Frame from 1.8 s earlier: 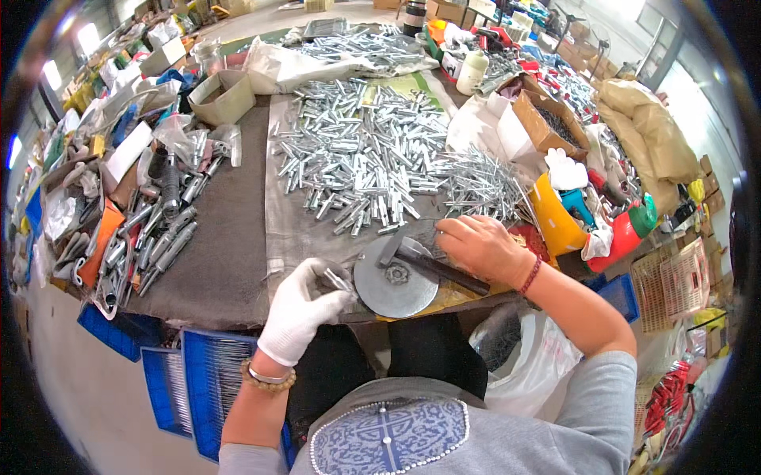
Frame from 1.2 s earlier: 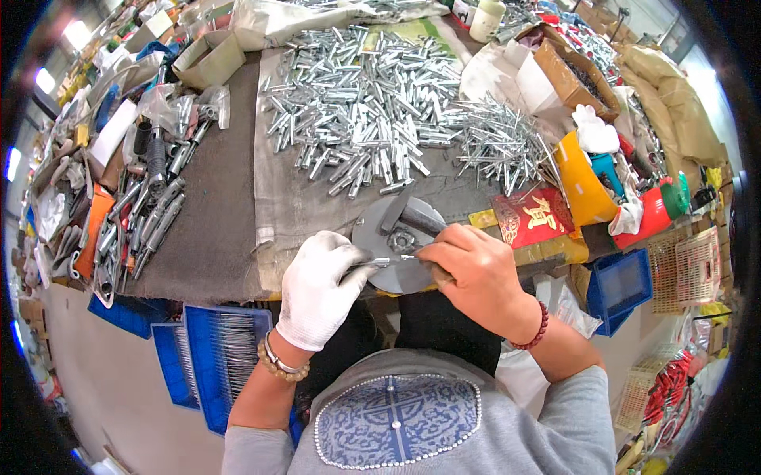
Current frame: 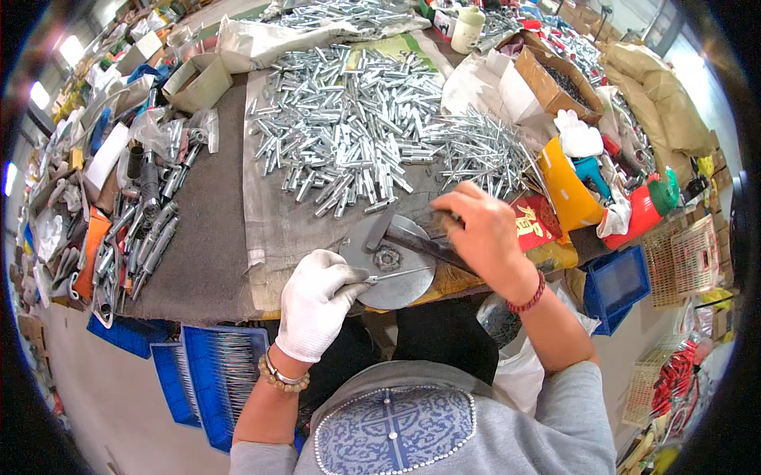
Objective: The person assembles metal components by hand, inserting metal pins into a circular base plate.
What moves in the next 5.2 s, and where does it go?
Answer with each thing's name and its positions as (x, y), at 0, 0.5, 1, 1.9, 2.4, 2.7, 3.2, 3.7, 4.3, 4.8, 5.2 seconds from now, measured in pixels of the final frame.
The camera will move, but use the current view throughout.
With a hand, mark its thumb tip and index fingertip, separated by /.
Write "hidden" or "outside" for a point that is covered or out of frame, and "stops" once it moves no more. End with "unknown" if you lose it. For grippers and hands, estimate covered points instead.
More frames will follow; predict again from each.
silver metal sleeve: (363, 280) (368, 277) (368, 278) (366, 274) (366, 275) (367, 275) (365, 279) (366, 284) (360, 291) (228, 401) (232, 415)
thin metal rod: (402, 273) (409, 269) (384, 276) (396, 271) (403, 268) (403, 269) (405, 271) (393, 310) (380, 333) (242, 408) (250, 420)
left hand: (360, 288)/(359, 279) (365, 284)/(361, 273) (368, 286)/(362, 276) (365, 282)/(360, 273) (366, 283)/(360, 275) (364, 284)/(360, 275) (360, 285)/(357, 275) (355, 290)/(356, 274) (366, 315)/(341, 284) (235, 403)/(222, 399) (233, 424)/(229, 423)
right hand: (443, 218)/(437, 208) (427, 225)/(424, 212) (397, 279)/(389, 268) (395, 285)/(391, 278) (449, 257)/(431, 224) (459, 290)/(435, 256) (452, 272)/(429, 239) (414, 331)/(409, 313) (391, 359)/(377, 339) (375, 346)/(363, 329) (380, 346)/(366, 333)

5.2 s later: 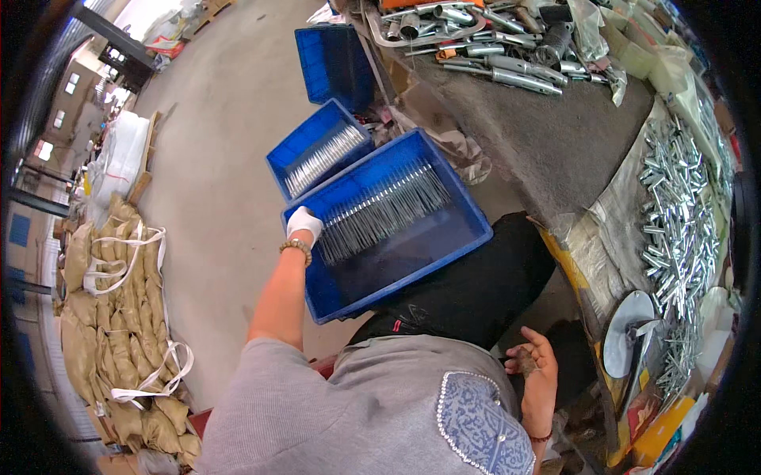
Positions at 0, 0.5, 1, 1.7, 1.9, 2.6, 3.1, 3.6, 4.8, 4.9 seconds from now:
silver metal sleeve: (333, 219) (313, 227) hidden hidden hidden hidden hidden hidden hidden hidden
thin metal rod: (339, 241) (321, 249) hidden hidden hidden hidden hidden hidden hidden hidden
silver metal sleeve: hidden hidden hidden (644, 235) (642, 247) (606, 318) (608, 320) (606, 320) stops
thin metal rod: hidden hidden hidden hidden hidden hidden hidden (640, 378) (609, 341) (609, 339)
left hand: (314, 220)/(310, 214) (308, 209)/(306, 208) (505, 149)/(497, 144) (638, 249)/(650, 226) (638, 265)/(649, 232) (601, 322)/(609, 315) (601, 321)/(611, 314) (600, 322)/(608, 315) (594, 317)/(604, 311) (595, 318)/(604, 312)
right hand: (520, 350)/(523, 330) (520, 348)/(521, 330) (509, 348)/(516, 325) (610, 402)/(626, 391) (645, 405)/(648, 398) (642, 401)/(648, 394) (646, 395)/(649, 389) (634, 382)/(650, 377) (608, 369)/(611, 371) (605, 368)/(613, 360)

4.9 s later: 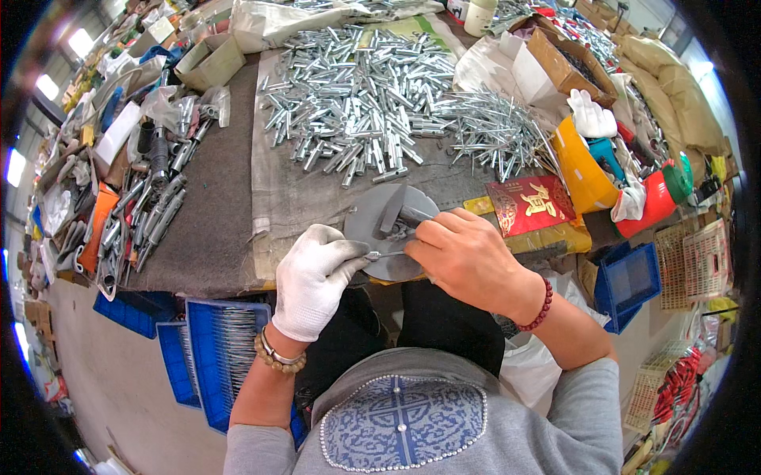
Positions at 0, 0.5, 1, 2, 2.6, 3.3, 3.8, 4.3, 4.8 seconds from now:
dark-handled hammer: (415, 216) (415, 216) (415, 216) (415, 216) (425, 216) (397, 248) (432, 231) stops
silver metal sleeve: (367, 255) (366, 258) (370, 255) (372, 256) (371, 254) (366, 257) (370, 258) (373, 257) (351, 260)
thin metal rod: (394, 253) (405, 252) (410, 251) (382, 256) (413, 249) (425, 248) (402, 255) (392, 293) (375, 315)
left hand: (362, 262)/(360, 250) (363, 265)/(360, 253) (365, 261)/(362, 250) (365, 264)/(365, 250) (365, 261)/(362, 250) (361, 264)/(360, 250) (363, 265)/(362, 253) (363, 289)/(349, 252) (352, 289)/(324, 255)
right hand: (427, 264)/(419, 255) (473, 181)/(470, 170) (442, 186)/(444, 174) (395, 260)/(388, 245) (460, 243)/(441, 206) (453, 275)/(404, 249) (440, 261)/(426, 242) (404, 320)/(394, 312) (397, 330)/(376, 301)

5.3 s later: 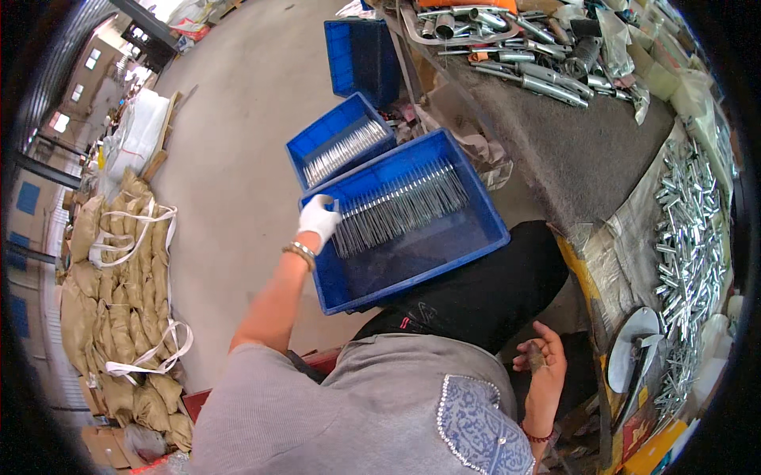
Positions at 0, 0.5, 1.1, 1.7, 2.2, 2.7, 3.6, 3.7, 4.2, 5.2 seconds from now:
silver metal sleeve: hidden hidden hidden (659, 256) (660, 260) (618, 331) (611, 332) (610, 330) (606, 334) (605, 337)
thin metal rod: hidden hidden hidden hidden hidden (677, 389) (617, 358) (616, 352) (612, 354) (612, 366)
left hand: (339, 215)/(331, 203) (313, 213)/(310, 215) (364, 129)/(359, 128) (652, 265)/(661, 255) (659, 272)/(671, 243) (612, 347)/(618, 335) (604, 333)/(613, 326) (603, 333)/(613, 324) (598, 333)/(608, 326) (599, 339)/(606, 332)
right hand: (530, 345)/(536, 324) (525, 347)/(529, 328) (530, 347)/(532, 330) (527, 363)/(535, 344) (632, 418)/(650, 409) (668, 397)/(682, 387) (611, 384)/(619, 374) (608, 380)/(616, 373) (609, 376)/(616, 374) (663, 358)/(668, 352)

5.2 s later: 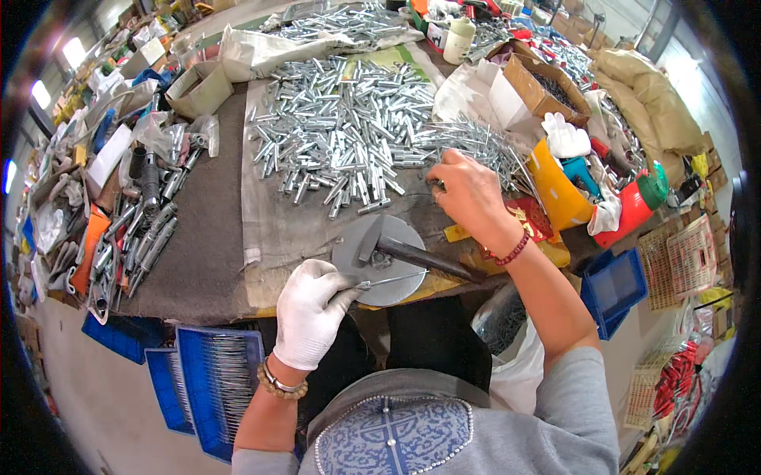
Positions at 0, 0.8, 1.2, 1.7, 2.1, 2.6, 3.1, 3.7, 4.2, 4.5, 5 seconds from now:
dark-handled hammer: (416, 255) (416, 255) (416, 255) (392, 248) (404, 259) (394, 277) (411, 259) stops
silver metal sleeve: (358, 285) (364, 282) (365, 282) (367, 281) (362, 281) (360, 282) (363, 284) (365, 286) (287, 316) (219, 416) (233, 428)
thin metal rod: (397, 278) (381, 279) (377, 281) (402, 277) (402, 276) (397, 283) (392, 289) (384, 321) (322, 352) (239, 427) (252, 434)
left hand: (357, 293)/(352, 284) (357, 291)/(354, 281) (357, 291)/(353, 281) (360, 290)/(355, 279) (357, 291)/(352, 281) (354, 291)/(352, 278) (354, 293)/(352, 280) (355, 310)/(334, 282) (290, 343)/(266, 323) (227, 417)/(216, 415) (232, 423)/(229, 427)
right hand: (438, 186)/(436, 179) (394, 279)/(381, 270) (390, 282)/(382, 275) (432, 264)/(414, 232) (454, 277)/(431, 246) (443, 293)/(419, 266) (424, 303)/(410, 290) (394, 351)/(383, 336) (371, 360)/(344, 336) (376, 349)/(353, 330) (375, 345)/(357, 334)

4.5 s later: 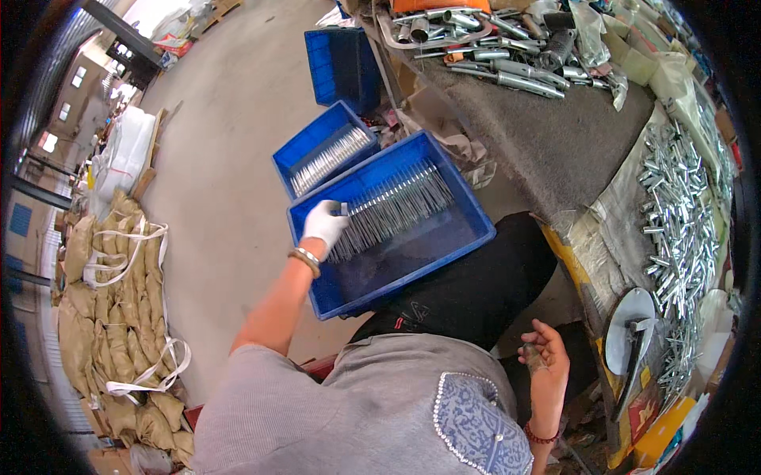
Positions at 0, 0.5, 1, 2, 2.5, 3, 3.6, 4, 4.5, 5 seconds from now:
silver metal sleeve: (344, 210) (326, 223) (322, 223) hidden hidden hidden hidden hidden hidden hidden
thin metal rod: (347, 237) (332, 246) (330, 244) hidden hidden hidden hidden hidden hidden hidden
silver metal sleeve: hidden hidden hidden (637, 247) (609, 302) (605, 313) (605, 318) (598, 321) stops
thin metal rod: hidden hidden hidden hidden (664, 367) (623, 353) (609, 333) (603, 333) (608, 349) (611, 352)
left hand: (346, 218)/(337, 204) (329, 219)/(321, 217) (324, 141)/(321, 142) (635, 255)/(641, 225) (606, 310)/(612, 294) (600, 317)/(608, 307) (597, 316)/(607, 310) (592, 320)/(600, 313) stops
right hand: (524, 352)/(534, 322) (526, 349)/(528, 327) (526, 351)/(530, 326) (593, 397)/(607, 384) (656, 378)/(656, 373) (621, 371)/(631, 355) (606, 355)/(613, 341) (608, 348)/(607, 344) (663, 333)/(666, 325) (659, 338)/(662, 330)

